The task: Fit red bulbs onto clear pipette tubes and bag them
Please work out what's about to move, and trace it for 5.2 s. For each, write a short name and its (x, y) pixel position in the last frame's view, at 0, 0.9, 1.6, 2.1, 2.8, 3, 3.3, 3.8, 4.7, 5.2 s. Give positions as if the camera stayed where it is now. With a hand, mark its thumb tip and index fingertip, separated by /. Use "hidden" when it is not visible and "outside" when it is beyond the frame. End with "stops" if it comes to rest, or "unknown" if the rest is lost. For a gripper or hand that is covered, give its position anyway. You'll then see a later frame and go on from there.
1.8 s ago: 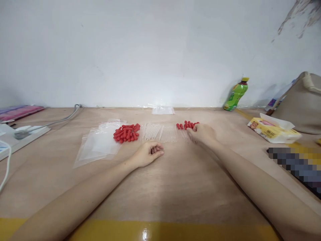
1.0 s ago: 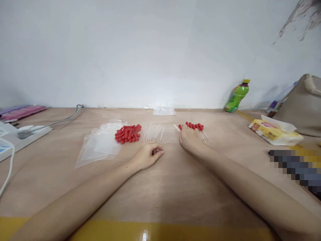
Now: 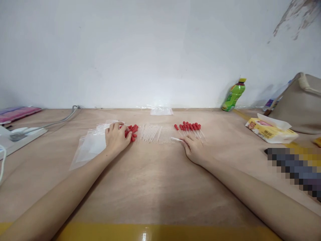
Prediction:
clear pipette tube: (178, 139) (168, 144) (168, 144) (167, 147) (168, 149) (168, 148) (168, 149) (168, 151) (168, 152) (187, 127)
red rubber bulb: (126, 133) (156, 144) (157, 145) (158, 146) (160, 149) (157, 148) (158, 149) (159, 151) (159, 150) (182, 122)
left hand: (131, 132)/(128, 132) (159, 146)/(161, 145) (160, 146)/(161, 146) (160, 148)/(162, 148) (162, 151)/(164, 149) (162, 151)/(163, 148) (162, 152)/(163, 151) (163, 154)/(164, 152) (163, 154)/(163, 146) (164, 154)/(159, 156)
right hand: (183, 142)/(179, 141) (176, 146)/(172, 146) (174, 146)/(171, 147) (173, 149)/(170, 150) (175, 149)/(172, 150) (175, 149)/(172, 148) (174, 150)/(173, 152) (172, 151)/(174, 157) (172, 151)/(175, 157) (186, 127)/(188, 132)

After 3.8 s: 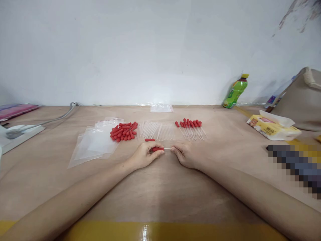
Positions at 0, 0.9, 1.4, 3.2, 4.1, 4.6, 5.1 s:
clear pipette tube: (169, 149) (168, 150) (187, 124) hidden hidden hidden hidden
red rubber bulb: (159, 149) (159, 148) (183, 119) hidden hidden hidden hidden
red rubber bulb: (150, 140) (150, 140) (150, 140) (150, 140) (154, 141) (157, 142) (159, 143)
clear pipette tube: hidden hidden hidden (171, 134) (172, 140) (168, 142) (168, 144)
left hand: (164, 152)/(164, 150) (163, 151)/(163, 143) (164, 152)/(159, 154) (127, 125)/(125, 125) (156, 144)/(160, 144) (160, 144)/(159, 138) (161, 145)/(163, 145)
right hand: (172, 148)/(174, 154) (172, 149)/(175, 155) (186, 124)/(188, 130) (174, 131)/(175, 132) (180, 143)/(176, 143) (175, 145)/(172, 146) (173, 149)/(171, 150)

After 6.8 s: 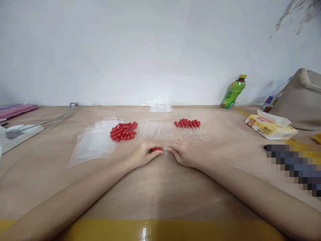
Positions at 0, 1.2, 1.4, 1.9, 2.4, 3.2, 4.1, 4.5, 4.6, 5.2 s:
red rubber bulb: (157, 149) (190, 120) (189, 120) hidden hidden hidden hidden hidden hidden hidden
clear pipette tube: (167, 149) (195, 128) hidden hidden hidden hidden hidden hidden hidden hidden
clear pipette tube: hidden hidden hidden hidden hidden hidden (171, 132) (171, 125) (171, 125) (173, 138)
left hand: (163, 152)/(165, 149) (158, 148)/(160, 141) (158, 148)/(160, 141) (158, 148)/(161, 141) (158, 148)/(161, 142) (158, 148)/(160, 142) (158, 148)/(161, 142) (158, 147)/(160, 141) (155, 143)/(156, 139) (128, 123)/(131, 122)
right hand: (169, 149)/(170, 153) (192, 127)/(193, 132) (192, 127)/(191, 128) (202, 124)/(205, 129) (200, 125)/(203, 130) (198, 130)/(199, 126) (171, 130)/(173, 130) (172, 129)/(173, 129) (173, 128)/(174, 129) (179, 142)/(176, 140)

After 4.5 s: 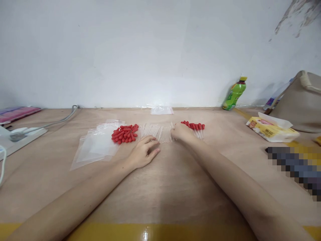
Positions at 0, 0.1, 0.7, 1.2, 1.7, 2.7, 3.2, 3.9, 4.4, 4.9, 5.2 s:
clear pipette tube: (173, 127) (172, 127) (174, 140) (174, 140) (170, 145) (168, 150) (168, 150) (167, 151) (195, 125) hidden hidden
red rubber bulb: hidden hidden hidden (143, 124) (157, 144) (159, 150) (159, 150) (159, 151) (191, 119) (197, 127) hidden
left hand: (159, 150)/(161, 144) (156, 146)/(158, 142) (130, 125)/(132, 125) (142, 122)/(143, 123) (159, 146)/(160, 147) (162, 152)/(164, 152) (163, 152)/(164, 151) (162, 153)/(165, 151) (161, 150)/(163, 146) (162, 151)/(163, 150) (161, 150)/(163, 150)
right hand: (173, 131)/(175, 131) (175, 131)/(176, 131) (180, 144)/(177, 143) (180, 145)/(176, 142) (177, 148)/(173, 147) (175, 151)/(170, 151) (175, 150)/(173, 152) (171, 152)/(170, 154) (194, 126)/(196, 132) (192, 129)/(196, 134) (177, 130)/(179, 134)

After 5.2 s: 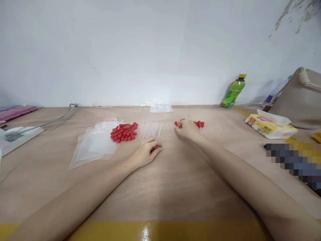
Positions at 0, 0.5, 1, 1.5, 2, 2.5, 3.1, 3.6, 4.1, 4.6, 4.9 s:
clear pipette tube: hidden (170, 128) (173, 138) (172, 141) (171, 141) (171, 142) (168, 144) (167, 148) stops
red rubber bulb: hidden hidden hidden hidden (133, 111) (155, 143) (158, 143) (161, 148) (159, 148) stops
left hand: (161, 149)/(163, 148) (161, 149)/(163, 150) (159, 145)/(156, 148) (136, 121)/(132, 121) (137, 113)/(135, 116) (159, 146)/(155, 143) (162, 146)/(162, 143) (163, 150)/(163, 150) (162, 151)/(164, 147) stops
right hand: (177, 128)/(179, 132) (172, 129)/(172, 129) (178, 142)/(175, 141) (177, 144)/(174, 143) (177, 144)/(174, 144) (177, 144)/(175, 145) (173, 147)/(172, 149) (172, 149)/(171, 152) (174, 149)/(173, 149) (172, 150)/(171, 152) (171, 150)/(171, 154)

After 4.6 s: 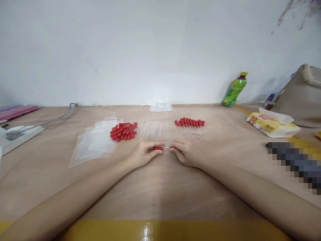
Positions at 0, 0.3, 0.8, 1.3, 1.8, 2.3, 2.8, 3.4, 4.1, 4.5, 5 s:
clear pipette tube: (167, 148) (167, 149) (182, 131) (181, 130) (180, 130) hidden hidden (176, 131) stops
red rubber bulb: (158, 149) (158, 149) (178, 124) (176, 123) stops
clear pipette tube: hidden hidden hidden hidden hidden (168, 132) (174, 133) (174, 137) (173, 137) (174, 136) (167, 141)
red rubber bulb: hidden hidden hidden hidden hidden hidden hidden hidden hidden (143, 125) (157, 141)
left hand: (163, 152)/(165, 145) (162, 152)/(165, 144) (161, 149)/(164, 140) (160, 148)/(162, 151) (160, 149)/(161, 150) (160, 150)/(158, 151) (160, 148)/(158, 150) (132, 122)/(132, 121) (128, 125)/(123, 124) (142, 126)/(143, 125) (158, 144)/(161, 143)
right hand: (172, 149)/(171, 151) (170, 148)/(171, 153) (186, 130)/(186, 134) (181, 125)/(184, 130) (179, 126)/(184, 130) (168, 128)/(171, 127) (175, 132)/(175, 133) (179, 140)/(178, 141) (179, 140)/(178, 141) (178, 140)/(177, 141) (174, 145)/(172, 145)

